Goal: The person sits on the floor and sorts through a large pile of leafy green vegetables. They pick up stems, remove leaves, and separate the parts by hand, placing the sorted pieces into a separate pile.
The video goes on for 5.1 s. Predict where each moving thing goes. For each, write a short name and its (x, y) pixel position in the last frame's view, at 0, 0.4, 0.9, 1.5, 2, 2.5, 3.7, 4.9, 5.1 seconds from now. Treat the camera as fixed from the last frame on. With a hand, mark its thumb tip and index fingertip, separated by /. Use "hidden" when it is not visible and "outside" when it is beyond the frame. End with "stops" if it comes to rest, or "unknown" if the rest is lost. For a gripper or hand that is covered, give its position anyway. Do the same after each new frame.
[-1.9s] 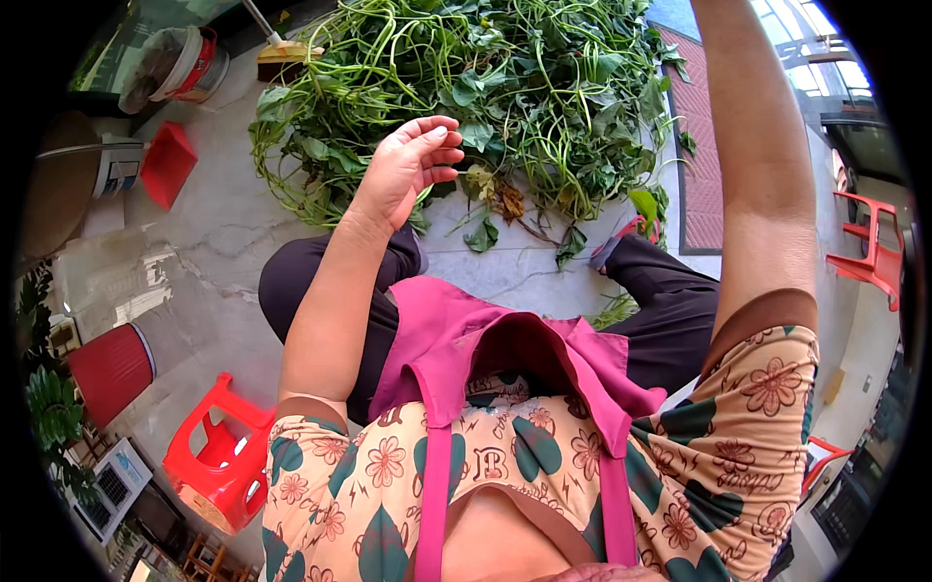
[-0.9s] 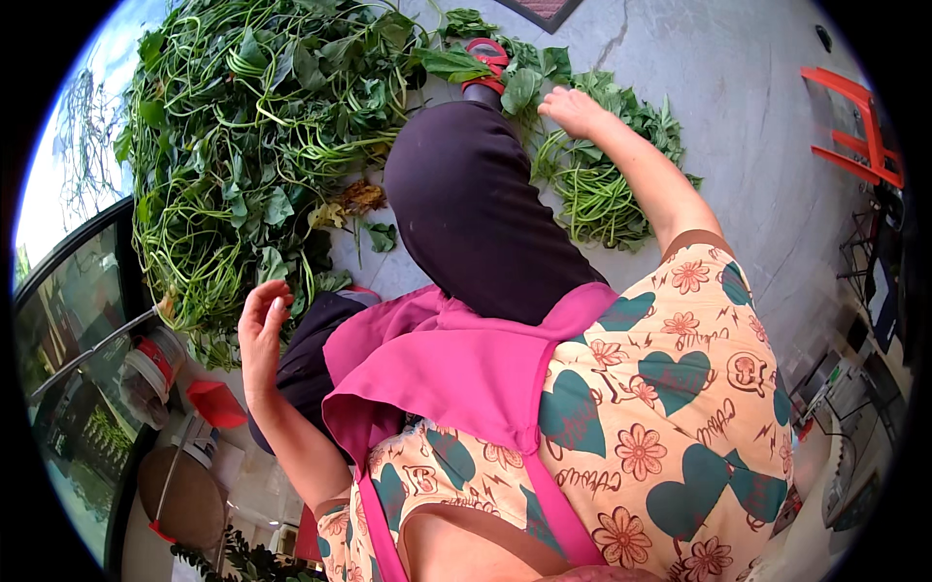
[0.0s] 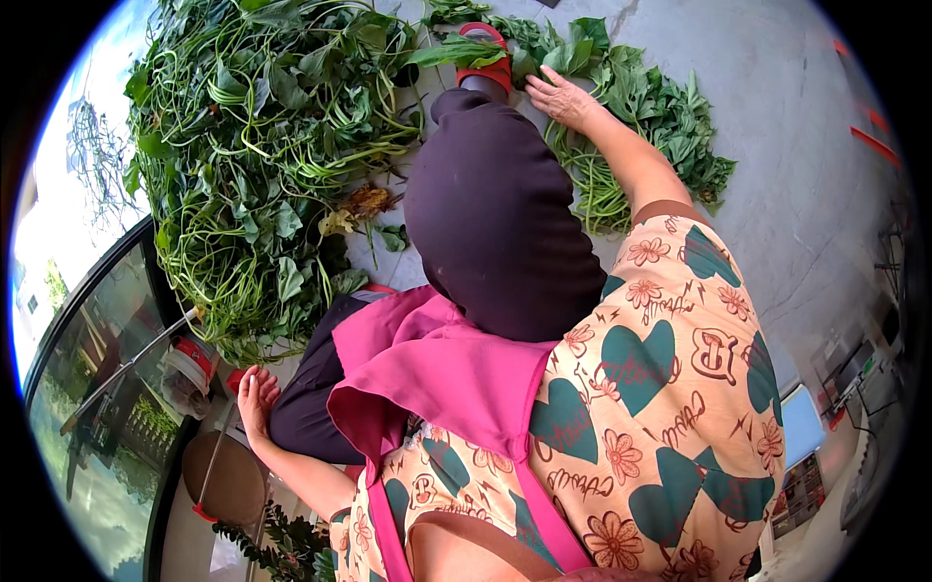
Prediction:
bundle of leafy green stalks: (553, 65) (647, 107) (639, 137) (627, 148) (627, 148) (627, 148) (627, 148) hidden hidden
short green stem piece: hidden hidden (560, 209) (560, 209) (533, 189) (702, 123) hidden hidden hidden
left hand: (251, 377)/(254, 367) (255, 376)/(258, 366) (258, 376)/(260, 367) (256, 370)/(259, 361) (251, 364)/(254, 355) (249, 362)/(252, 352) (258, 364)/(260, 356) (258, 344)/(253, 339) (264, 346)/(259, 341)
right hand: (550, 108)/(531, 97) (620, 115)/(616, 112) (646, 173)/(632, 156) (583, 199)/(574, 189) (546, 194)/(545, 184) (706, 143)/(683, 128) (596, 191)/(591, 165) (272, 574)/outside (264, 566)/(273, 579)

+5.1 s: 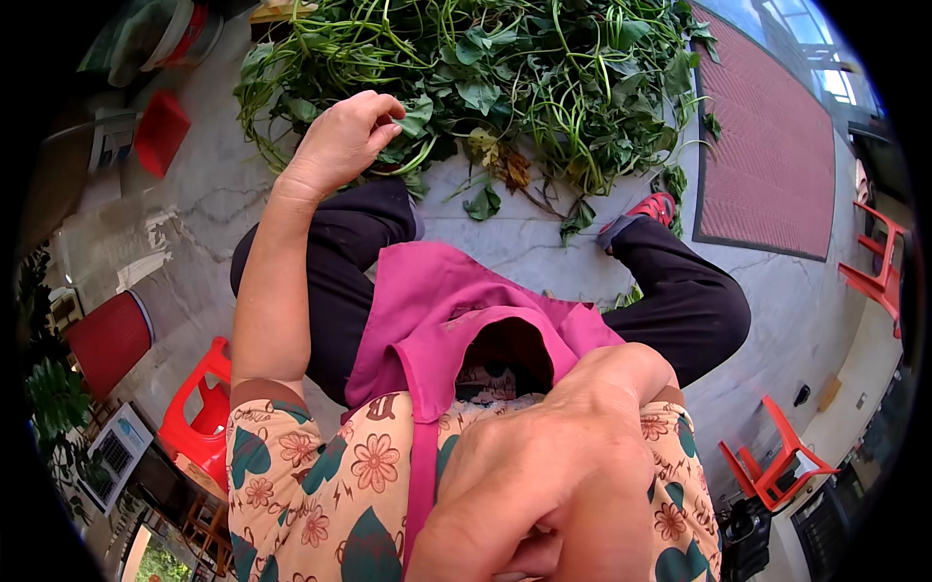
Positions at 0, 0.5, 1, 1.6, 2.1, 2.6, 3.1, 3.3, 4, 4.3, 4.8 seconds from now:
long thick green vine: hidden hidden (433, 6) (743, 64) (593, 107) (424, 141) (490, 152) (496, 180) (471, 171) (490, 177) (457, 149)
handful of leafy green stalks: hidden hidden hidden hidden hidden hidden (590, 244) (627, 215) (527, 214) (565, 204) (545, 217)
left hand: (393, 126)/(393, 115) (391, 157)/(390, 140) (361, 138)/(357, 125) (372, 105)/(371, 97) (449, 93)/(465, 92) (424, 123)/(439, 155) (476, 181)/(474, 211) (477, 195)/(463, 223) (470, 171)/(474, 207) (493, 180)/(492, 209) (468, 154)/(476, 164)
right hand: outside (465, 70)/(465, 61) (439, 16)/(451, 7) (782, 126)/(762, 144) (594, 199)/(607, 205) (504, 227)/(507, 210) (627, 119)/(612, 134) (658, 134)/(666, 142) (515, 146)/(507, 135) (552, 136)/(556, 132) (513, 178)/(528, 184)

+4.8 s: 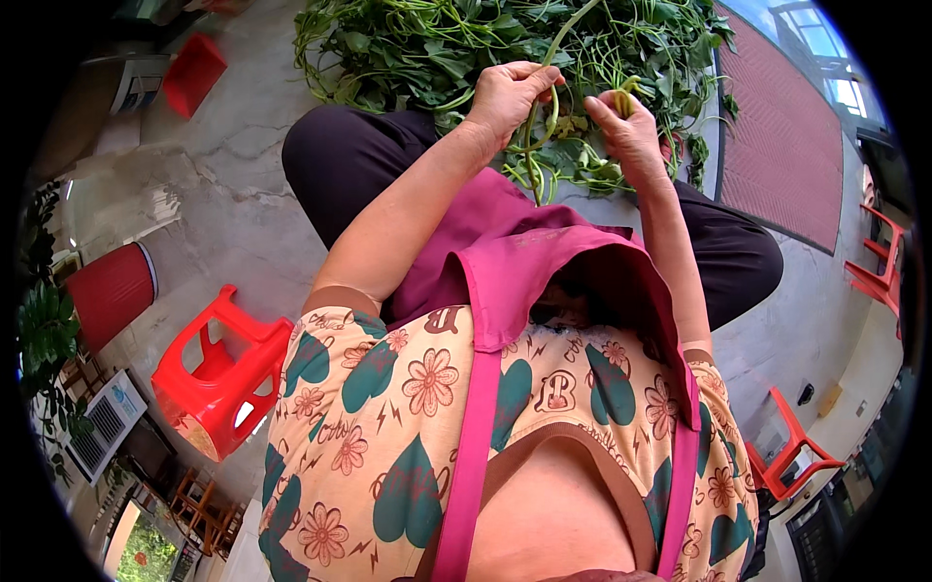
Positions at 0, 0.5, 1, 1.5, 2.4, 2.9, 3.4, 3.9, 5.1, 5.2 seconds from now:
long thick green vine: (545, 65) (554, 85) (522, 82) (598, 91) (572, 102) (554, 95) (565, 96) (521, 92) (572, 98) (577, 99)
handful of leafy green stalks: (612, 138) (679, 142) (559, 132) (615, 114) (594, 161) (638, 181) (599, 168) (571, 184) (616, 144) (621, 146)
left hand: (556, 69)/(558, 81) (561, 89)/(560, 103) (513, 30)/(538, 44) (592, 118)/(591, 139) (567, 101)/(561, 127) (549, 91)/(542, 117) (558, 96)/(563, 109) (524, 60)/(539, 74) (572, 97)/(565, 124) (575, 100)/(567, 126)
right hand: (587, 100)/(596, 110) (702, 100)/(711, 106) (528, 106)/(505, 110) (615, 41)/(610, 45) (582, 109)/(583, 98) (668, 122)/(666, 123) (612, 107)/(610, 103) (542, 158)/(538, 138) (616, 85)/(598, 87) (616, 79)/(593, 77)

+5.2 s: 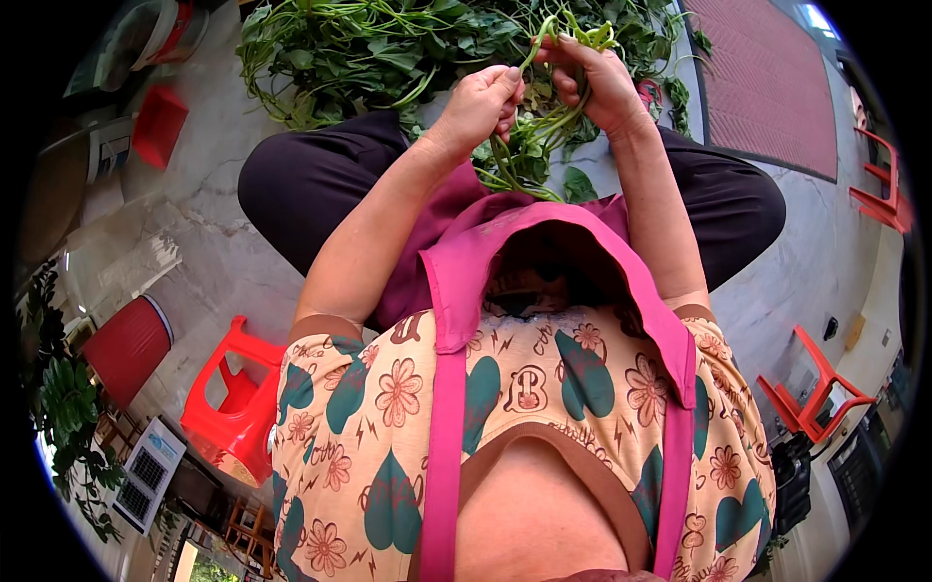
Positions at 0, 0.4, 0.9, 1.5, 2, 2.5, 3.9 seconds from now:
long thick green vine: (524, 65) (525, 70) (427, 81) (410, 71) (433, 46) (439, 97) (480, 117)
handful of leafy green stalks: (565, 109) (564, 121) (809, 192) (705, 266) (698, 275) hidden hidden
small handful of leafy green stalks: hidden hidden hidden hidden hidden (492, 121) (583, 104)
left hand: (520, 68)/(518, 97) (519, 72)/(514, 101) (358, 9)/(381, 24) outside/(411, 5) (446, 19)/(446, 18) (457, 58)/(461, 57) (480, 83)/(486, 106)
right hand: (563, 36)/(539, 39) (563, 54)/(561, 49) (873, 199)/(872, 200) (663, 250)/(667, 240) (777, 174)/(782, 169) (484, 81)/(488, 77) (561, 78)/(558, 68)

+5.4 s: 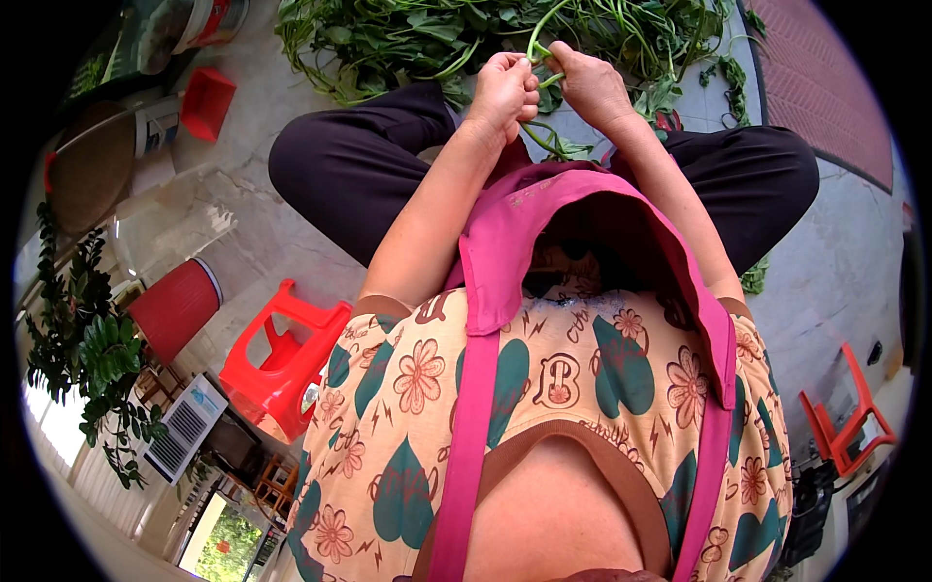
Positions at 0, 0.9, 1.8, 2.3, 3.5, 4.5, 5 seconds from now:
long thick green vine: (529, 61) (498, 59) (491, 62) (494, 53) outside outside outside
small handful of leafy green stalks: (565, 84) (553, 82) (579, 90) (598, 105) (765, 118) (728, 244) hidden
left hand: (527, 59)/(533, 63) (510, 57)/(526, 75) (527, 65)/(530, 60) (521, 52)/(514, 53) (477, 22)/(496, 35) (429, 14)/(441, 19) (430, 65)/(437, 63)
right hand: (560, 60)/(568, 56) (544, 71)/(542, 59) (546, 66)/(556, 59) (570, 62)/(561, 75) (860, 122)/(852, 118) (761, 210)/(765, 202) outside

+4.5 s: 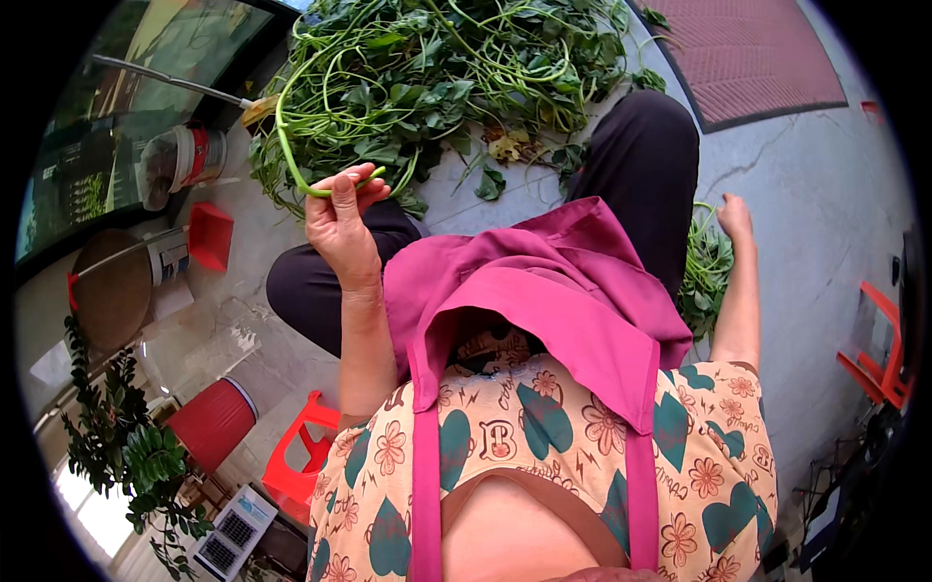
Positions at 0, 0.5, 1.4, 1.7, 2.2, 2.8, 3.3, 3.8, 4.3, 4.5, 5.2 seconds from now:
long thick green vine: (281, 124) (300, 62) (818, 240) hidden hidden hidden hidden hidden hidden hidden hidden
long leafy green vine: hidden hidden hidden hidden (334, 68) (343, 30) outside hidden (400, 162) (376, 165) (396, 152)
left hand: (338, 179)/(351, 177) (338, 232)/(347, 225) (387, 159)/(384, 145) (379, 152)/(377, 141) (374, 167)/(363, 158) (373, 170)/(362, 164) (372, 166)/(364, 154) (389, 160)/(386, 148) (379, 121)/(407, 132) (360, 119)/(379, 122) (381, 135)/(395, 152)
right hand: (725, 206)/(726, 196) (479, 73)/(478, 69) (839, 250)/(833, 261) unknown

